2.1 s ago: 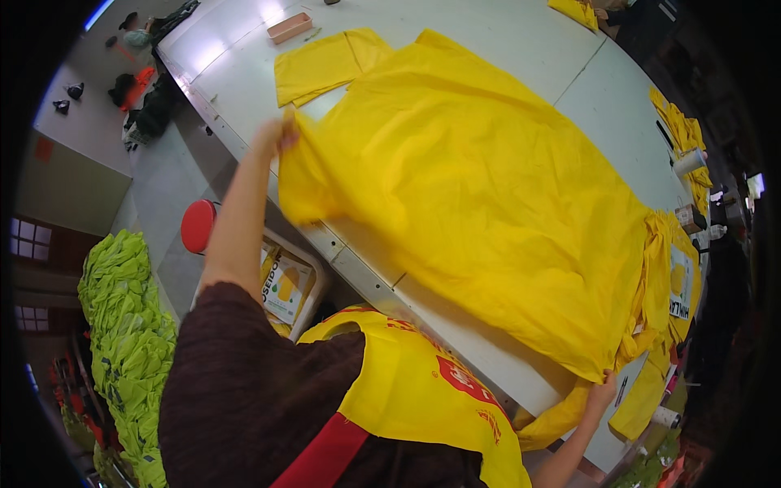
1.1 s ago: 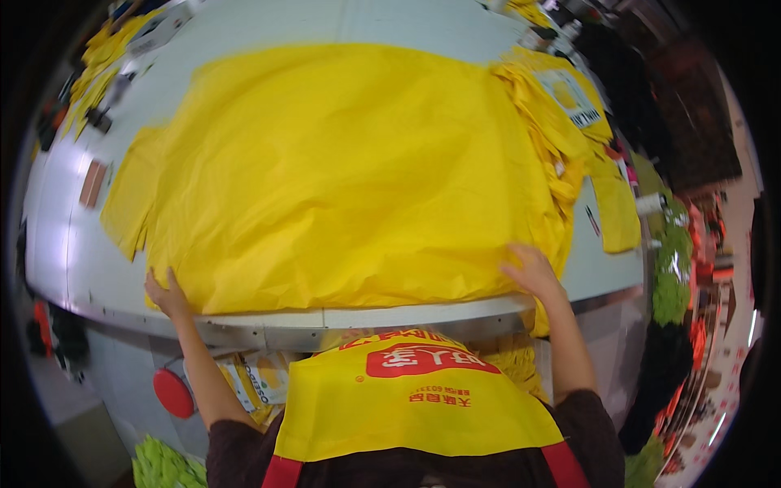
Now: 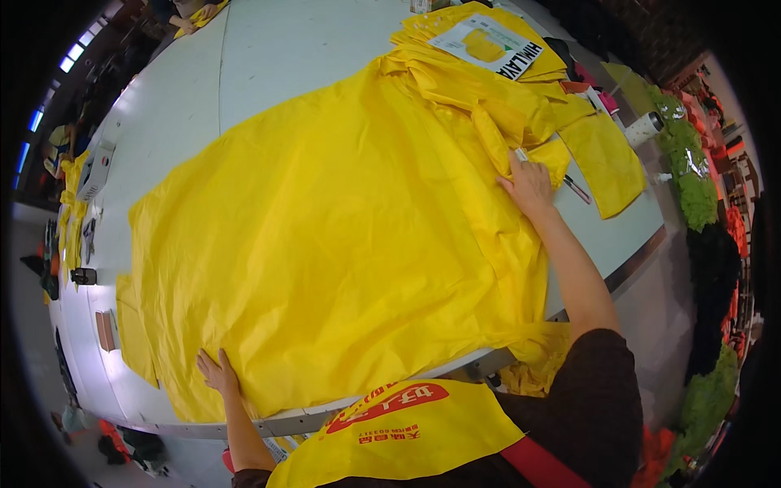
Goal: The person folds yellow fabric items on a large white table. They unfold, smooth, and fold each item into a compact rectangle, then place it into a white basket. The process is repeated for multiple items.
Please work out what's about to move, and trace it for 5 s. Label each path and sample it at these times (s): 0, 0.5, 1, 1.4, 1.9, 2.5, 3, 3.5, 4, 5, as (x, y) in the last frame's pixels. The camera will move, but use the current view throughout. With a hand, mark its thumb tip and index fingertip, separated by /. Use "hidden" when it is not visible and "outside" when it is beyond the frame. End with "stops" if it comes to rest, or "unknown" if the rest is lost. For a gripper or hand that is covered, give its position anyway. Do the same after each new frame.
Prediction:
large yellow raincoat: (342, 244) (346, 232) (342, 220) (345, 222) (373, 242) (374, 259) (328, 282) (299, 300) (341, 284) (306, 294)
left hand: (221, 351)/(200, 348) (231, 307)/(216, 297) (239, 246)/(221, 232) (240, 280)/(219, 260) (246, 356)/(222, 343) (489, 357)/(503, 327) (458, 387)/(469, 355) (246, 338)/(242, 326) (240, 392)/(245, 377) (253, 392)/(249, 387)
right hand: (515, 168)/(527, 158) (497, 139)/(502, 118) (451, 131)/(466, 110) (480, 155)/(496, 134) (531, 250)/(544, 228) (602, 340)/(605, 328) (457, 345)/(467, 303) (487, 338)/(474, 318) (489, 327)/(484, 303) outside

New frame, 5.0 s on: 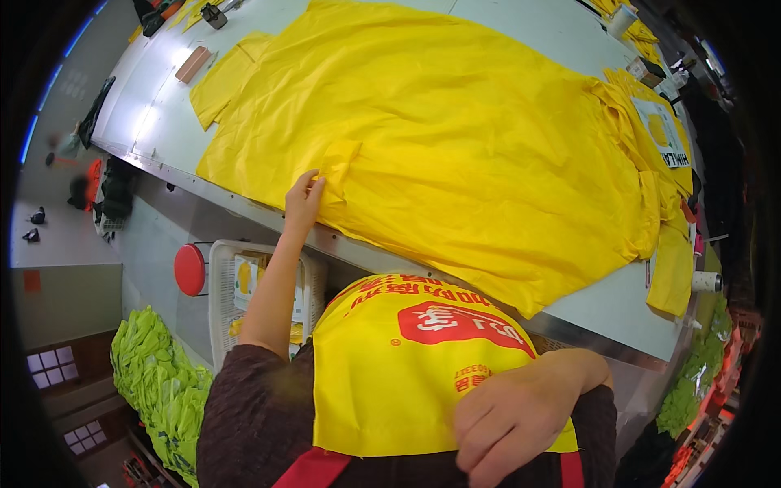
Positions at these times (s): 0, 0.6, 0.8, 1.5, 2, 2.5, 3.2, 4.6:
large yellow raincoat: (445, 146) (417, 137) (414, 150) (425, 148) (412, 147) (457, 161) (499, 165) (464, 147)
left hand: (317, 181)/(316, 176) (258, 195)/(263, 181) (243, 212)/(248, 203) (277, 130)/(277, 114) (239, 182)/(220, 183) (258, 170)/(239, 165) (538, 161)/(541, 134) (406, 60)/(395, 54)
right hand: (501, 482)/(466, 482) (537, 305)/(530, 285) (561, 321)/(551, 300) (581, 193)/(590, 187) (552, 238)/(566, 221) (535, 245)/(551, 231) (659, 202)/(654, 202) (634, 193)/(638, 190)

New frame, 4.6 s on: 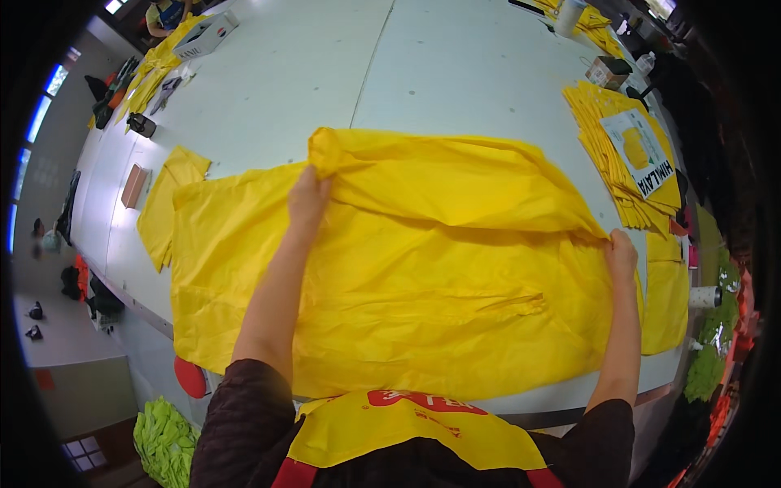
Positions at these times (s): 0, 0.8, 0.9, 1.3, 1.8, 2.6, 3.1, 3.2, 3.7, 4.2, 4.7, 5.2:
large yellow raincoat: (403, 268) (390, 277) (387, 273) (388, 273) (400, 261) (393, 265) (387, 269) (379, 275) (305, 335) (322, 346) (350, 289) (305, 324)
left hand: (319, 174)/(306, 168) (313, 194)/(298, 191) (289, 187)/(287, 193) (275, 171)/(283, 198) (275, 174)/(276, 192) (294, 212)/(295, 202) (251, 193)/(255, 170) (246, 192)/(249, 177) (179, 296)/(180, 294) (228, 350)/(223, 345) (230, 305)/(229, 306) (222, 337)/(219, 325)
right hand: (613, 243)/(616, 240) (509, 199)/(521, 171) (504, 200)/(521, 171) (508, 204)/(525, 174) (523, 158)/(526, 152) (473, 214)/(485, 179) (535, 173)/(538, 162) (544, 173)/(545, 167) (596, 328)/(602, 324) (492, 401)/(497, 371) (563, 314)/(563, 306) (443, 332)/(445, 312)

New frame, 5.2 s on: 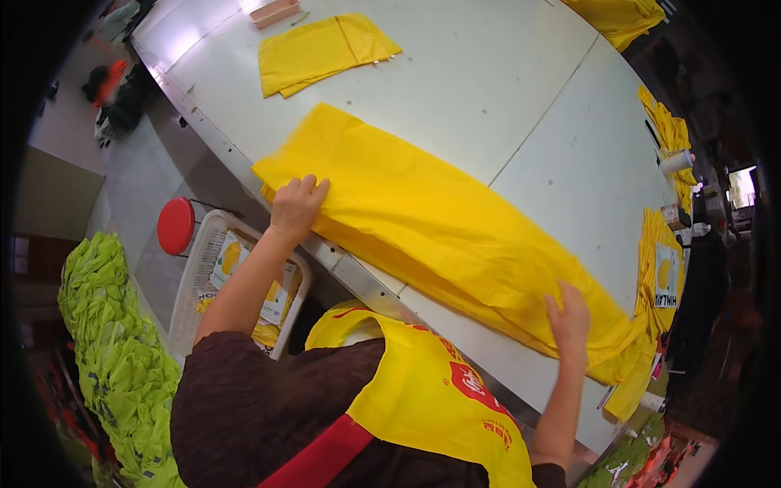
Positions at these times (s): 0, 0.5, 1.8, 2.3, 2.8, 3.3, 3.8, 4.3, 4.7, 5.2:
large yellow raincoat: (451, 238) (441, 226) (458, 238) (482, 257) (531, 279) (525, 263) (508, 257) (499, 259) (500, 268) (499, 260)
left hand: (315, 200)/(325, 186) (368, 174)/(366, 148) (409, 202)/(406, 181) (352, 209)/(346, 196) (434, 321)/(448, 312) (428, 237)/(430, 208) stops
right hand: (547, 304)/(557, 290) (416, 291)/(427, 254) (325, 287)/(322, 261) (387, 188)/(398, 192) (382, 149)/(380, 137) (595, 296)/(590, 275) (584, 291)/(585, 289) (577, 316)/(571, 325) (573, 324)/(568, 329) (574, 315)/(570, 323)

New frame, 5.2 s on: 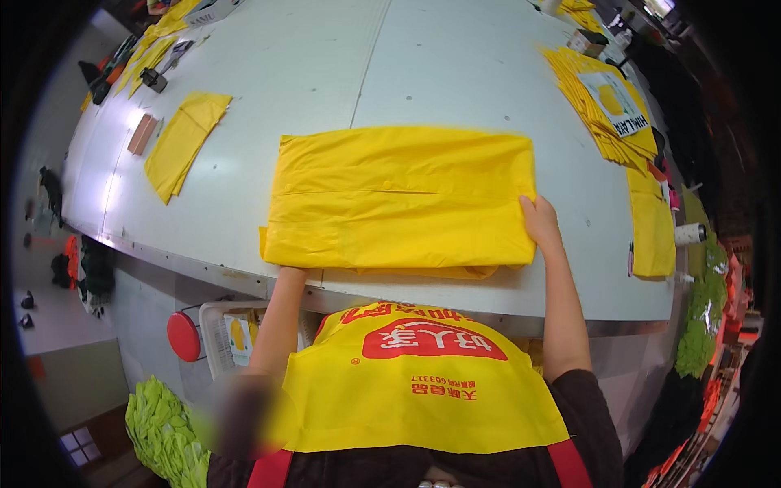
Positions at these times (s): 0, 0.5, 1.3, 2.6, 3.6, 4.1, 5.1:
large yellow raincoat: (400, 199) (401, 201) (397, 212) (465, 209) (402, 211) (411, 225) (403, 235)
left hand: (323, 224)/(314, 202) (345, 230)/(335, 208) (344, 184)/(324, 163) (459, 223)/(455, 181) (370, 256)/(372, 239) (384, 278)/(398, 263) (399, 258)/(411, 243)
right hand: (523, 199)/(529, 210) (494, 175)/(512, 151) (477, 182)/(501, 158) (404, 219)/(407, 206) (448, 243)/(433, 238) (418, 252)/(421, 237) (400, 270)/(397, 221)

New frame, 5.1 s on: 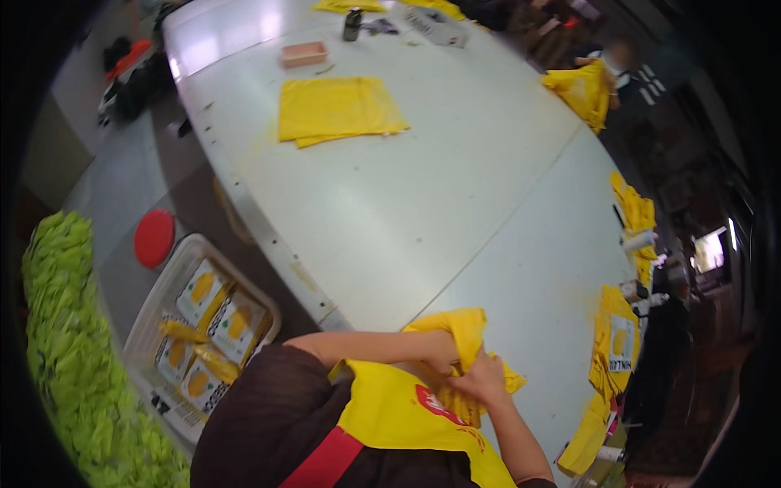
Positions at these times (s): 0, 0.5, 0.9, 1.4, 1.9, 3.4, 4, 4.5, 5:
large yellow raincoat: (464, 360) (521, 405) (511, 415) (511, 409) (505, 399) (487, 371) (487, 379) (512, 368) (491, 372)
yellow fabric pouch: (338, 107) (338, 110) (341, 113) (463, 309) (465, 318) (494, 300) (539, 314) (573, 269) (563, 325)
left hand: (452, 374)/(464, 369) (373, 140)/(374, 137) (379, 129)/(375, 133) (431, 365)/(432, 356) (439, 342)/(442, 337) (469, 347)/(466, 343) (464, 338)/(480, 332) (485, 329)/(497, 296) (474, 355)/(498, 346)
right hand: (446, 382)/(463, 347) (532, 398)/(533, 393) (527, 411)/(524, 407) (528, 407)/(527, 400) (521, 401)/(525, 386) (490, 382)/(493, 365) (506, 370)/(518, 351) (537, 363)/(545, 341) (524, 358)/(532, 348)

